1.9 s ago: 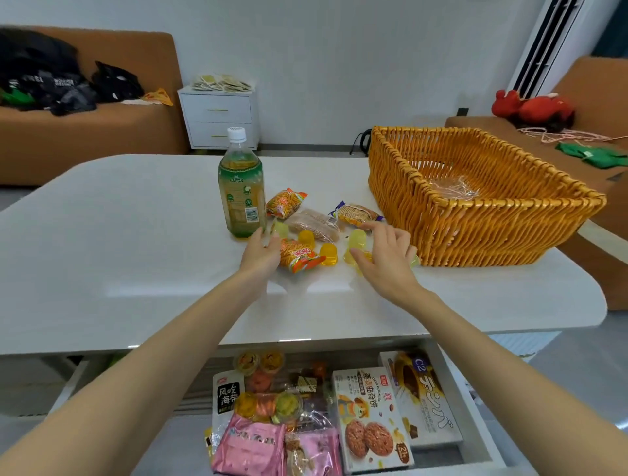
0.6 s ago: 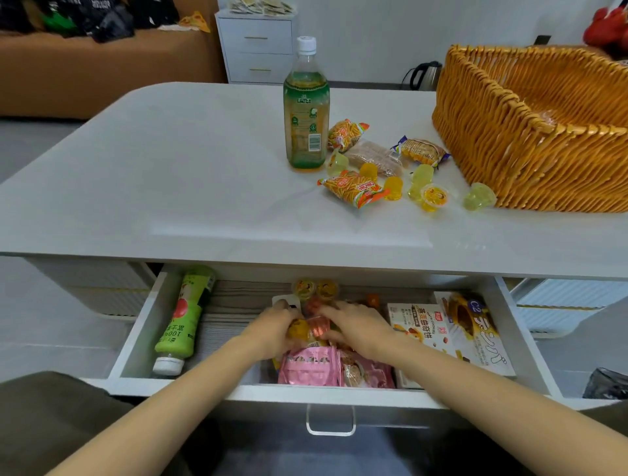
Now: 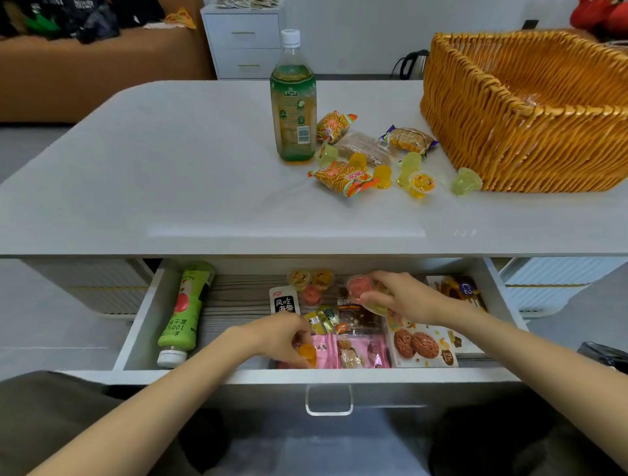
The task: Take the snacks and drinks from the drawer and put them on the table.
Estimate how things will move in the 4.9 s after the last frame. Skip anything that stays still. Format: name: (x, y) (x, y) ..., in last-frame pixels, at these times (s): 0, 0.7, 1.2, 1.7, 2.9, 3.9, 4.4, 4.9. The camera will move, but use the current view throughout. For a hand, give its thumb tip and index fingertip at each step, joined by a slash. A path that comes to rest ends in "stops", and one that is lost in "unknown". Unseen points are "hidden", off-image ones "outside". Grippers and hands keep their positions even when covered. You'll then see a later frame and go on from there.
pink snack packet with orange jelly cup: (312, 352) (317, 339) (326, 206) (331, 194) (321, 193) stops
pink and green jelly cups: (364, 292) (411, 221) (417, 203) (390, 190) (389, 189) (399, 171) stops
white and yellow-blue snack sachets: (285, 304) (285, 304) (285, 304) (285, 304) (285, 304) (292, 320) (294, 325) (289, 326)
clear-wrapped brown cake with small candies: (356, 317) (356, 317) (356, 317) (356, 317) (356, 317) (354, 306) (357, 319) (386, 330)
left hand: (312, 364)/(302, 347) (328, 354)/(318, 333) (335, 196)/(319, 193) (334, 178)/(311, 161) (307, 239)/(311, 223) (306, 329)/(281, 284) (310, 336)/(279, 292) (288, 343)/(277, 310)
right hand: (359, 294)/(360, 285) (401, 216)/(394, 207) (406, 201)/(410, 197) (404, 190)/(405, 172) (385, 193)/(378, 185) (350, 320)/(353, 279) (357, 328)/(358, 297) (382, 326)/(381, 317)

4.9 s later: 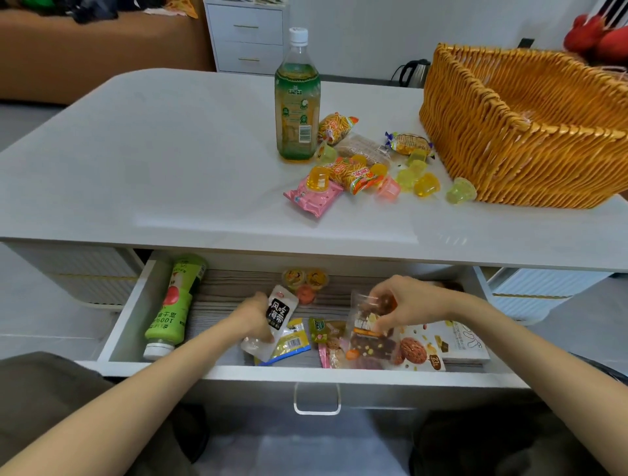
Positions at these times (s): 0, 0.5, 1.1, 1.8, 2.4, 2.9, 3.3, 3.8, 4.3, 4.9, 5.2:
white and yellow-blue snack sachets: (276, 323) (291, 341) (267, 324) (253, 235) (262, 207) (264, 183) (265, 194) stops
clear-wrapped brown cake with small candies: (371, 330) (354, 339) (349, 343) (357, 295) (387, 212) (377, 194) (406, 187) stops
pink cookie packet: (335, 355) (335, 355) (335, 355) (335, 355) (335, 355) (335, 355) (335, 355) (343, 352) (352, 329) (393, 296) (441, 239)
pink and yellow jelly cups: (301, 288) (301, 288) (301, 288) (301, 288) (301, 288) (301, 288) (301, 288) (302, 290) (298, 291) (305, 312) (357, 269)
left hand: (273, 340)/(264, 307) (282, 365)/(279, 335) (269, 339)/(264, 317) (268, 246)/(262, 243) (283, 229)/(265, 190) (286, 196)/(269, 170) (309, 254)/(320, 241) (311, 304)/(310, 266) (309, 294)/(297, 275) (309, 319)/(311, 303) (366, 277)/(365, 259)
right hand: (368, 325)/(367, 317) (336, 333)/(342, 319) (330, 340)/(330, 324) (348, 284)/(364, 268) (393, 237)/(396, 199) (386, 213)/(385, 186) (361, 285)/(358, 286) (344, 361)/(337, 330) (351, 330)/(346, 315) (387, 297)/(387, 288) (440, 238)/(434, 234)

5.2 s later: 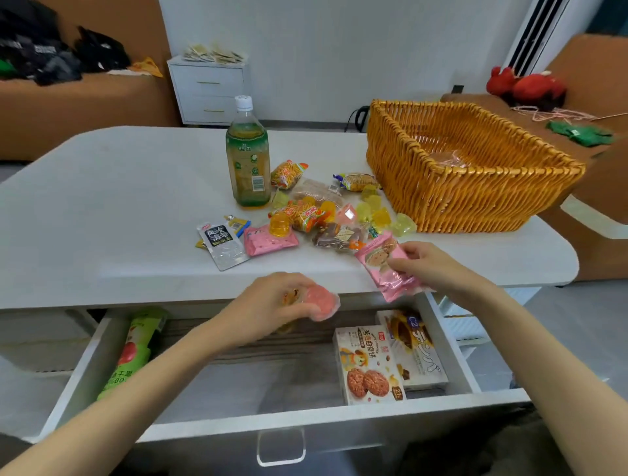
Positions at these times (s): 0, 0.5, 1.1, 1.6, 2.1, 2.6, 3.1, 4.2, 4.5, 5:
pink cookie packet: (389, 266) (383, 236) (378, 222) (380, 223) (380, 223) (380, 223) (380, 223) hidden hidden hidden
pink and yellow jelly cups: (314, 301) (326, 232) (317, 212) stops
yellow jelly cup: (285, 327) (285, 327) (285, 327) (285, 327) (294, 327) (284, 345) (289, 288) (300, 221) stops
white cookie box: (369, 364) (369, 364) (369, 364) (373, 352) (360, 357) (337, 366) (368, 262) (363, 222) stops
left hand: (321, 309)/(320, 292) (331, 234)/(324, 217) (323, 229)/(318, 198) (293, 337)/(297, 310) (301, 338)/(297, 319) (291, 360)/(286, 334) (307, 303)/(301, 266) (294, 245)/(287, 220) (225, 330)/(225, 315) (144, 374)/(137, 314)
right hand: (388, 265)/(384, 262) (379, 246)/(382, 220) (376, 235)/(377, 226) (378, 350)/(384, 324) (344, 364)/(365, 327) (338, 371)/(347, 353) (373, 264)/(369, 227) (348, 250)/(337, 233) (309, 311)/(300, 304) (291, 348)/(282, 339)

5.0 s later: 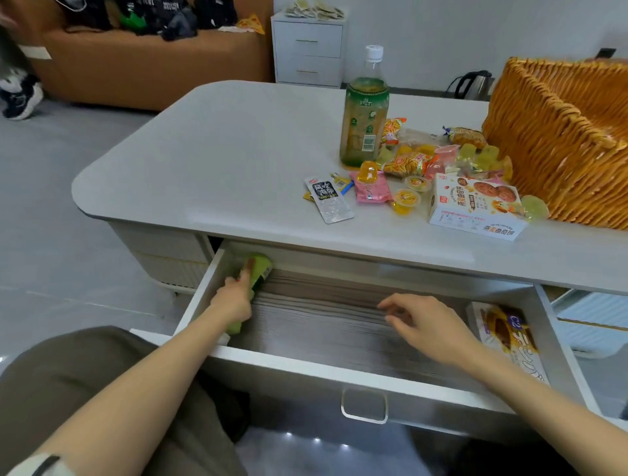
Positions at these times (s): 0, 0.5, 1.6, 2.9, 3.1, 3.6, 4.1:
light green juice bottle: (248, 286) (358, 296) (376, 292) (393, 165) (396, 160) (384, 168) (384, 168)
white and brown C2 biscuit box: (508, 340) (497, 342) (455, 333) (456, 201) (453, 196) (468, 196) (468, 196)
white drawer with metal handle: (369, 349) (369, 349) (369, 349) (369, 349) (369, 349) (369, 349) (380, 326)
left hand: (249, 310)/(247, 258) (338, 321)/(353, 276) (358, 317)/(379, 269) (382, 185)/(380, 148) (391, 175)/(381, 142) (421, 251)/(411, 186) (351, 333)/(376, 244)
right hand: (386, 317)/(376, 307) (469, 347)/(487, 309) (449, 361)/(457, 306) (461, 214)/(444, 193) (461, 213)/(439, 185) (466, 309)/(453, 252) (457, 348)/(460, 264)

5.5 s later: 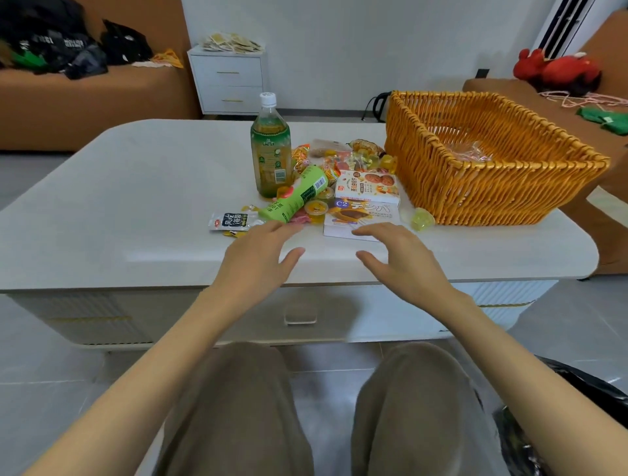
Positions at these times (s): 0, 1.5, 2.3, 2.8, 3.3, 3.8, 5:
white drawer with metal handle: hidden hidden hidden hidden hidden outside (302, 162)
left hand: (303, 241)/(304, 214) outside outside outside outside outside (314, 113)/(321, 116)
right hand: (357, 249)/(353, 228) outside outside outside outside outside (295, 148)/(300, 153)

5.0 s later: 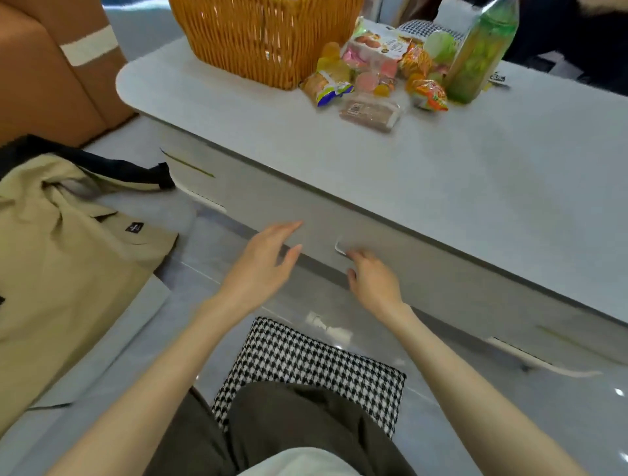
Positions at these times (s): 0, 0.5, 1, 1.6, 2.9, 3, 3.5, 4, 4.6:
white drawer with metal handle: (345, 249) (342, 268) (333, 300) stops
green snack bags: hidden (280, 200) (280, 200) (277, 236) (283, 123) (302, 126) (337, 126) (365, 126) (365, 126)
orange wrapped cake packets: hidden (321, 214) (321, 214) (307, 243) (357, 172) (383, 164) (401, 160) (423, 136) (426, 145)
left hand: (300, 243)/(302, 214) (301, 231)/(305, 206) (266, 247)/(272, 232) (269, 259)/(277, 219) (295, 120)/(290, 117) (316, 117)/(307, 116) (340, 161)/(339, 115) (343, 130)/(351, 107) (258, 241)/(259, 210)
right hand: (352, 269)/(349, 250) (323, 283)/(325, 279) (308, 283)/(308, 279) (287, 258)/(305, 224) (352, 158)/(370, 148) (383, 147)/(400, 143) (366, 177)/(391, 146) (385, 143)/(402, 123) (273, 256)/(293, 249)

